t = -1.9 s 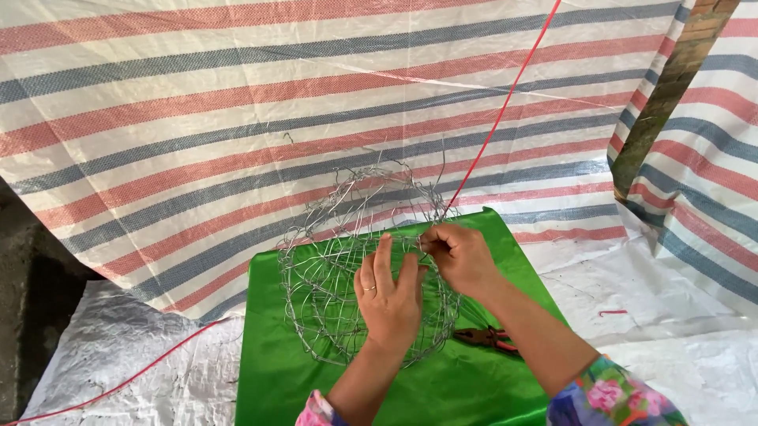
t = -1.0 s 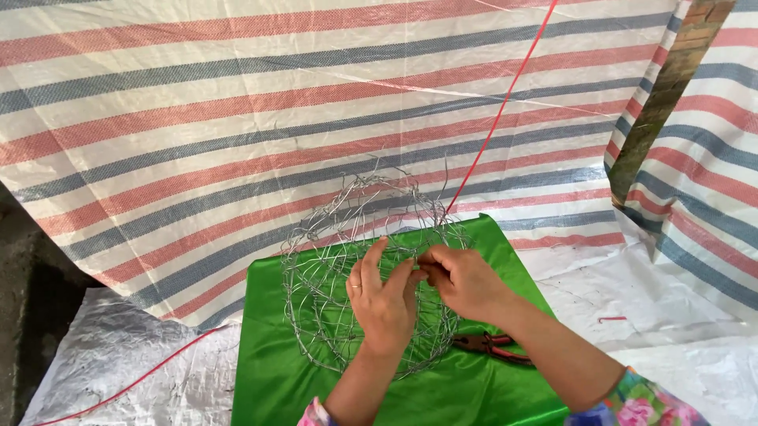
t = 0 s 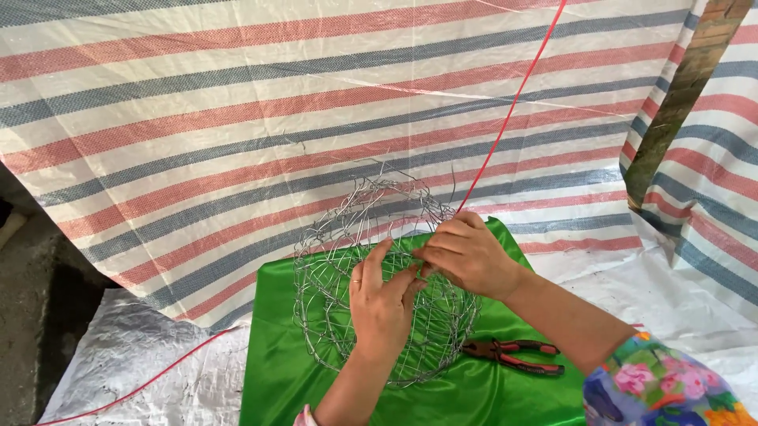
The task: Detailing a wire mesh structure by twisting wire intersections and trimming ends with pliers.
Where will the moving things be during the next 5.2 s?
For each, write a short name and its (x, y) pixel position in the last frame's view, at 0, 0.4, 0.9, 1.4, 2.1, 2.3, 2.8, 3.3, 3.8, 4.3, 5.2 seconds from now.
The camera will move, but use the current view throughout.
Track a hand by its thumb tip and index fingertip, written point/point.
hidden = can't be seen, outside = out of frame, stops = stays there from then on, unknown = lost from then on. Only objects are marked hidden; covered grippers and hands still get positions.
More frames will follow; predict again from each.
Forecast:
left hand: (420, 279)/(415, 269) (425, 273)/(416, 267) (441, 277)/(417, 267) (435, 269)/(416, 260) (399, 309)/(361, 287) (387, 322)/(340, 297) (392, 335)/(336, 299) (373, 356)/(317, 316) (365, 347)/(316, 320) (370, 340)/(369, 339) (360, 333)/(367, 324)
right hand: (419, 267)/(413, 254) (413, 244)/(424, 247) (412, 240)/(428, 254) (411, 233)/(434, 255) (471, 263)/(463, 253) (429, 272)/(433, 240) (422, 254)/(416, 242) (475, 313)/(488, 278) (463, 340)/(486, 293) (460, 339)/(482, 295) (446, 351)/(477, 295)

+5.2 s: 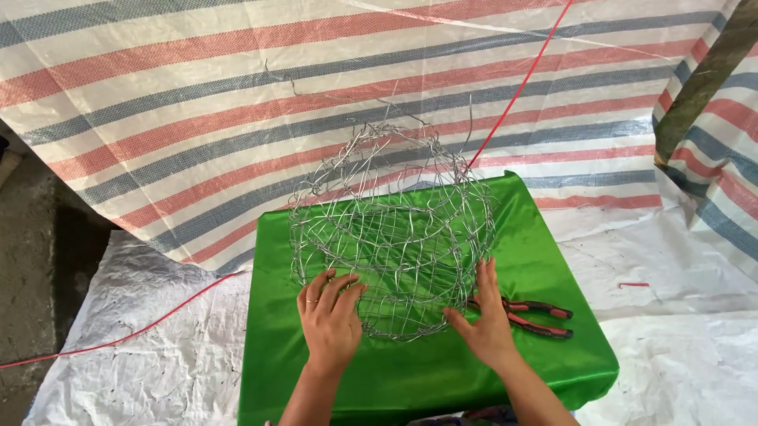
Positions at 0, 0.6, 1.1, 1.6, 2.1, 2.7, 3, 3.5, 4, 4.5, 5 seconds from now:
wire mesh basket: (392, 233) (391, 231) (388, 231) (389, 231) (389, 226) (388, 222) (388, 222) (380, 204) (361, 207) (353, 208) (354, 207)
red and black pliers: (515, 312) (515, 312) (515, 312) (515, 312) (515, 312) (518, 302) (529, 307) (485, 363) (449, 366) (425, 365) (421, 361)
left hand: (355, 294)/(362, 285) (358, 304)/(364, 288) (365, 304)/(364, 288) (363, 304)/(364, 289) (364, 302)/(362, 288) (452, 371)/(438, 330) (453, 345)/(437, 300) (429, 311)/(427, 301) (411, 316)/(404, 314) (401, 319)/(399, 319) (402, 319)/(399, 322)
right hand: (445, 314)/(482, 260) (459, 316)/(485, 275) (458, 313)/(458, 306) (467, 302)/(464, 298) (504, 302)/(508, 291) (507, 320)/(520, 292) (521, 324)/(532, 318) (472, 380)/(459, 369) (452, 378)/(425, 363) (441, 375)/(415, 365) (435, 369)/(413, 360)

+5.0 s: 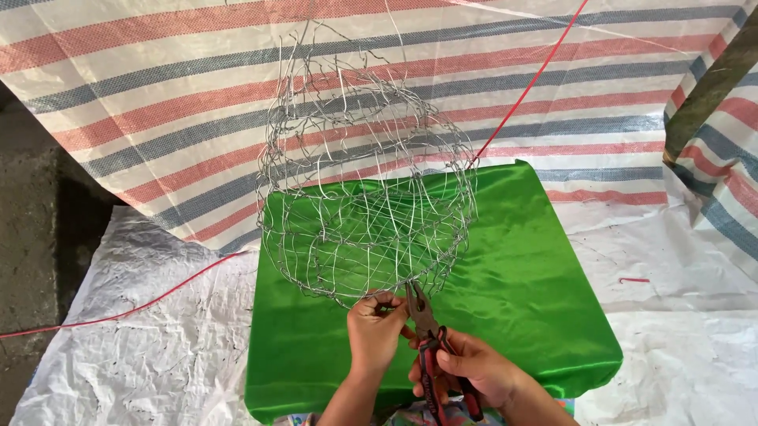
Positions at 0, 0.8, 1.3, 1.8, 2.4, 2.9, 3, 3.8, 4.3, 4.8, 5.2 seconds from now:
wire mesh basket: (365, 189) (367, 191) (365, 191) (354, 165) (332, 166) (335, 167) (334, 167) (349, 174) (349, 174) (349, 181) (347, 182)
red and black pliers: (432, 341) (430, 343) (433, 340) (454, 337) (444, 347) (437, 349) (436, 348) (426, 311) (424, 311) (462, 315) (467, 320)
left hand: (408, 304)/(405, 307) (410, 308)/(406, 312) (402, 313)/(405, 306) (376, 266)/(375, 262) (373, 263)/(370, 260) (370, 269)/(365, 266) (368, 270)/(364, 265) (375, 283)/(370, 279) (374, 285)/(369, 281) (367, 294)/(365, 290) (350, 286)/(341, 273)
right hand: (439, 354)/(416, 345) (434, 358)/(412, 343) (445, 355)/(416, 343) (462, 354)/(436, 336) (449, 363)/(425, 345) (442, 365)/(420, 346) (441, 364)/(419, 345) (428, 339)/(422, 306) (425, 335)/(426, 304) (467, 340)/(458, 309) (465, 342)/(457, 314)

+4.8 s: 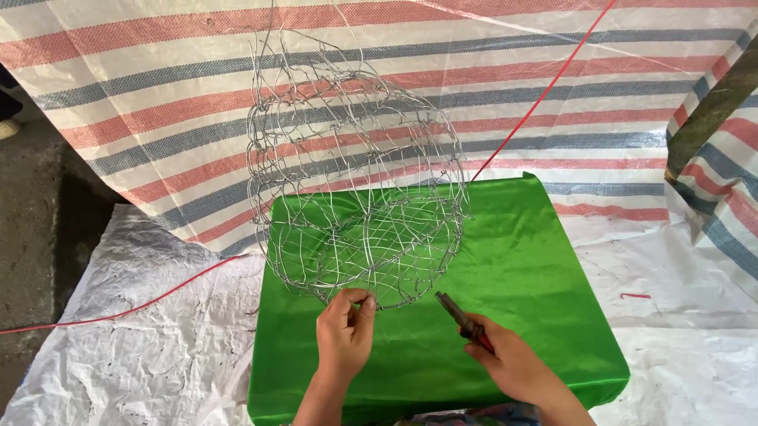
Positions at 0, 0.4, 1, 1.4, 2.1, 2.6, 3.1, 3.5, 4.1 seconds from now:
wire mesh basket: (356, 189) (355, 190) (367, 198) (371, 204) (365, 209) stops
red and black pliers: (469, 327) (472, 333) (449, 345) (442, 345) (433, 355) (427, 360) (418, 353) (418, 352) (421, 363)
left hand: (373, 303)/(370, 299) (356, 295)/(348, 282) (362, 310)/(365, 279) (370, 318)/(377, 293) (359, 326)/(365, 305) stops
right hand: (471, 351)/(462, 319) (469, 354)/(461, 324) (454, 363)/(430, 338) (453, 363)/(425, 343) (443, 367)/(414, 356) (438, 376)/(408, 362) (423, 370)/(399, 351) (421, 367)/(400, 353) (423, 381)/(400, 359)

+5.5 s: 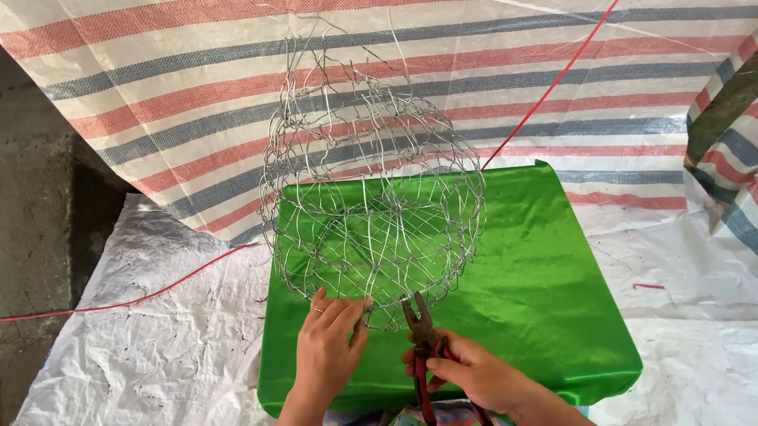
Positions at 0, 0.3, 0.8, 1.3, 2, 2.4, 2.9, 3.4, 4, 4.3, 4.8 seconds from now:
wire mesh basket: (371, 204) (370, 205) (371, 203) (377, 206) (387, 210) (384, 207) (383, 199) (382, 195) (377, 199) (377, 204) (381, 208)
red and black pliers: (429, 347) (424, 346) (421, 344) (428, 348) (439, 323) (450, 313) (492, 325) (450, 351) (443, 345) (444, 348) (437, 360)
left hand: (360, 322)/(368, 304) (360, 322)/(367, 305) (361, 323)/(368, 303) (360, 324)/(370, 297) (385, 323)/(381, 308) (378, 323)/(377, 307) (370, 301)/(370, 287) (366, 301)/(365, 285) (359, 309)/(361, 297) (356, 317)/(359, 305) (360, 321)/(364, 310)
right hand: (431, 365)/(412, 348) (423, 367)/(407, 346) (413, 365)/(406, 347) (427, 373)/(412, 353) (429, 339)/(409, 309) (444, 328)/(421, 302) (490, 343)/(466, 311) (459, 367)/(422, 353) (460, 357)/(417, 347) (457, 359)/(420, 354) (446, 371)/(416, 366)

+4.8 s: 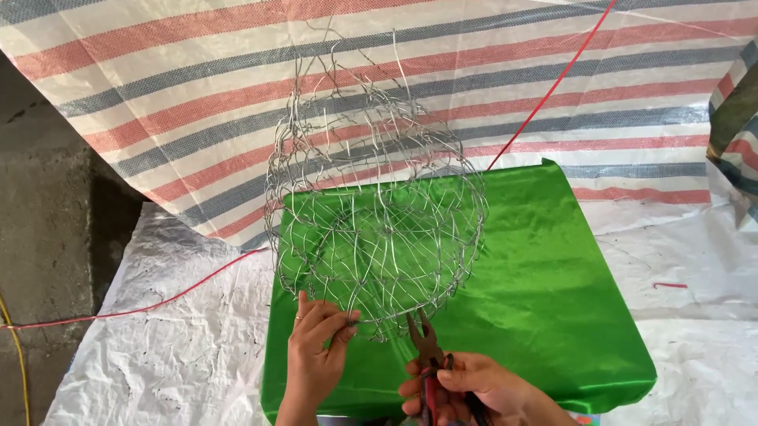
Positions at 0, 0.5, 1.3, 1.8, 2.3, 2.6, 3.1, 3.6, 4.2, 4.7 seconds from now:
red and black pliers: (434, 364) (441, 357) (443, 344) (442, 344) (435, 351) (430, 357) (423, 359) stops
left hand: (355, 326)/(359, 316) (357, 329)/(360, 317) (358, 331)/(358, 316) (399, 349)/(392, 329) (392, 321)/(390, 318) (386, 316)/(382, 315) (384, 321)/(382, 314) (393, 332)/(392, 322) (395, 332)/(394, 319) (405, 343)/(403, 317)
right hand: (442, 376)/(413, 370) (452, 369)/(418, 357) (441, 349)/(421, 348) (446, 341)/(423, 348) (436, 352)/(410, 355) (437, 362)/(405, 362) (428, 354)/(402, 360) (430, 356)/(405, 364) (432, 359)/(408, 365) (414, 364)/(415, 367)

